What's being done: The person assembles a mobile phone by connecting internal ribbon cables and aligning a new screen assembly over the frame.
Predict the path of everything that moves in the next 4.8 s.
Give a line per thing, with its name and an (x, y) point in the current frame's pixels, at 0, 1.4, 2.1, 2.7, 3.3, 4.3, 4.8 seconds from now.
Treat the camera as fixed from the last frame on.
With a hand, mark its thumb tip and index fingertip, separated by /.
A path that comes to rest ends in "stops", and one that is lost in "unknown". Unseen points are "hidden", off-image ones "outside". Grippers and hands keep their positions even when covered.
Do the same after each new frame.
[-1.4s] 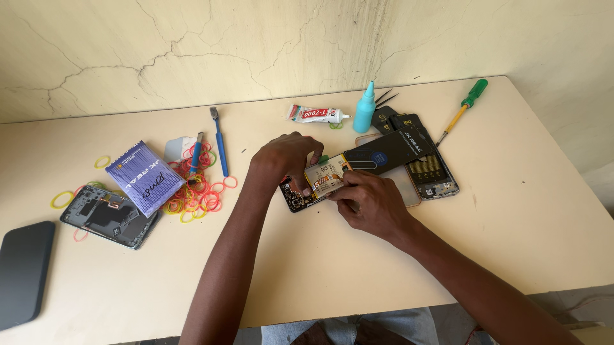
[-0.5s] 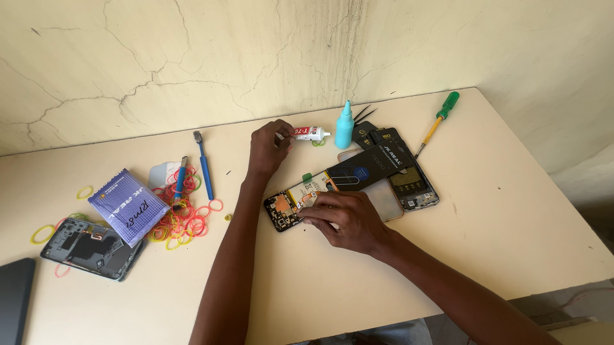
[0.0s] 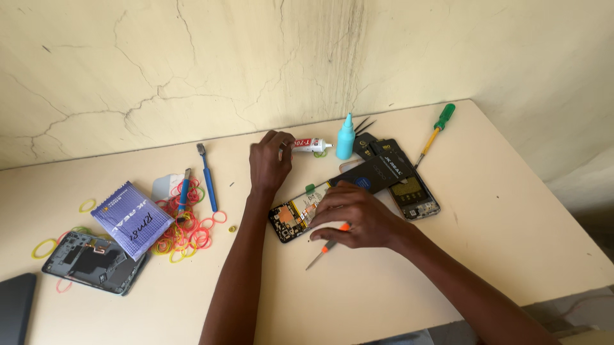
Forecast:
black replacement phone screen: (369, 175) (362, 174) (359, 155) (335, 149) (320, 144) (322, 146) (332, 150)
orange and grey screwdriver: (328, 246) (345, 258) stops
left hand: (290, 145)/(292, 142) (336, 191)/(332, 168) (325, 167)/(330, 162) (305, 145)/(344, 158) (297, 150)/(332, 143) (299, 143)/(331, 135) (306, 153)/(336, 139)
right hand: (318, 240)/(319, 230) (384, 142)/(395, 158) (387, 129)/(384, 125) (348, 116)/(346, 111) (377, 115)/(368, 121) (361, 125)/(362, 141) (370, 124)/(372, 145)

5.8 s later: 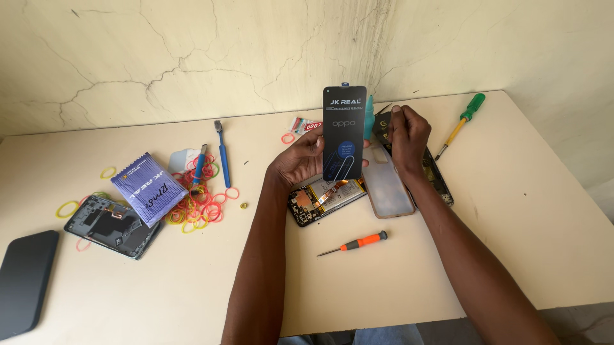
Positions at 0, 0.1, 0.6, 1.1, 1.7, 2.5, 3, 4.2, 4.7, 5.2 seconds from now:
black replacement phone screen: (343, 133) (343, 133) (342, 143) (343, 155) (342, 158) stops
left hand: (320, 141)/(354, 126) (323, 146)/(352, 121) (319, 165)/(355, 134) (317, 181)/(358, 140) (317, 182)/(358, 136) (324, 183)/(356, 139) (327, 178)/(356, 138) (329, 178)/(357, 142) stops

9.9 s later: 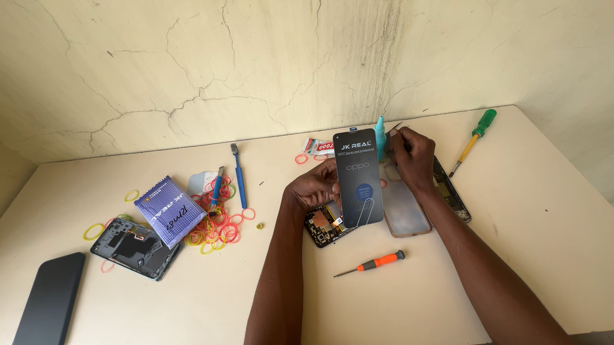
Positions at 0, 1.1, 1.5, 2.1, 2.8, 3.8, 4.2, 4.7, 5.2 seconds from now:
left hand: (339, 194)/(366, 162) (337, 194)/(358, 166) (337, 197)/(368, 165) (341, 193)/(361, 169) (338, 198)/(373, 165) (335, 193)/(363, 166) (333, 192)/(359, 160) (343, 185)/(360, 158) (344, 180)/(359, 155)
right hand: (391, 130)/(394, 152) (391, 132)/(393, 153) (393, 133)/(394, 153) (388, 140)/(383, 153) (395, 134)/(398, 151) (390, 131)/(394, 150) (397, 127)/(399, 149) (432, 105)/(420, 125) (373, 175)/(377, 176)

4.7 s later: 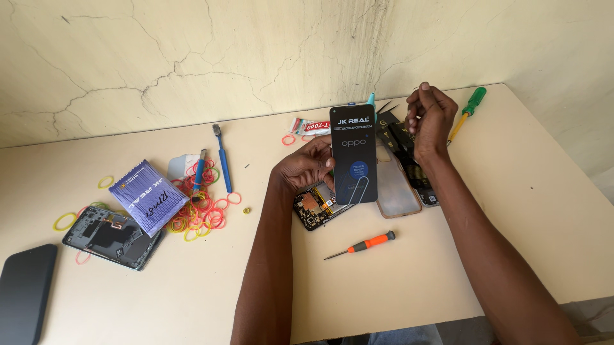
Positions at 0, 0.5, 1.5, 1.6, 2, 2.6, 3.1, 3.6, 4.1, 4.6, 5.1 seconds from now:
black replacement phone screen: (354, 154) (352, 153) (347, 141) stops
left hand: (331, 167)/(348, 139) (332, 161)/(348, 135) (316, 114)/(325, 118) (319, 116)/(327, 117) stops
right hand: (424, 81)/(411, 104) (362, 156)/(366, 157) (357, 141)/(354, 140) stops

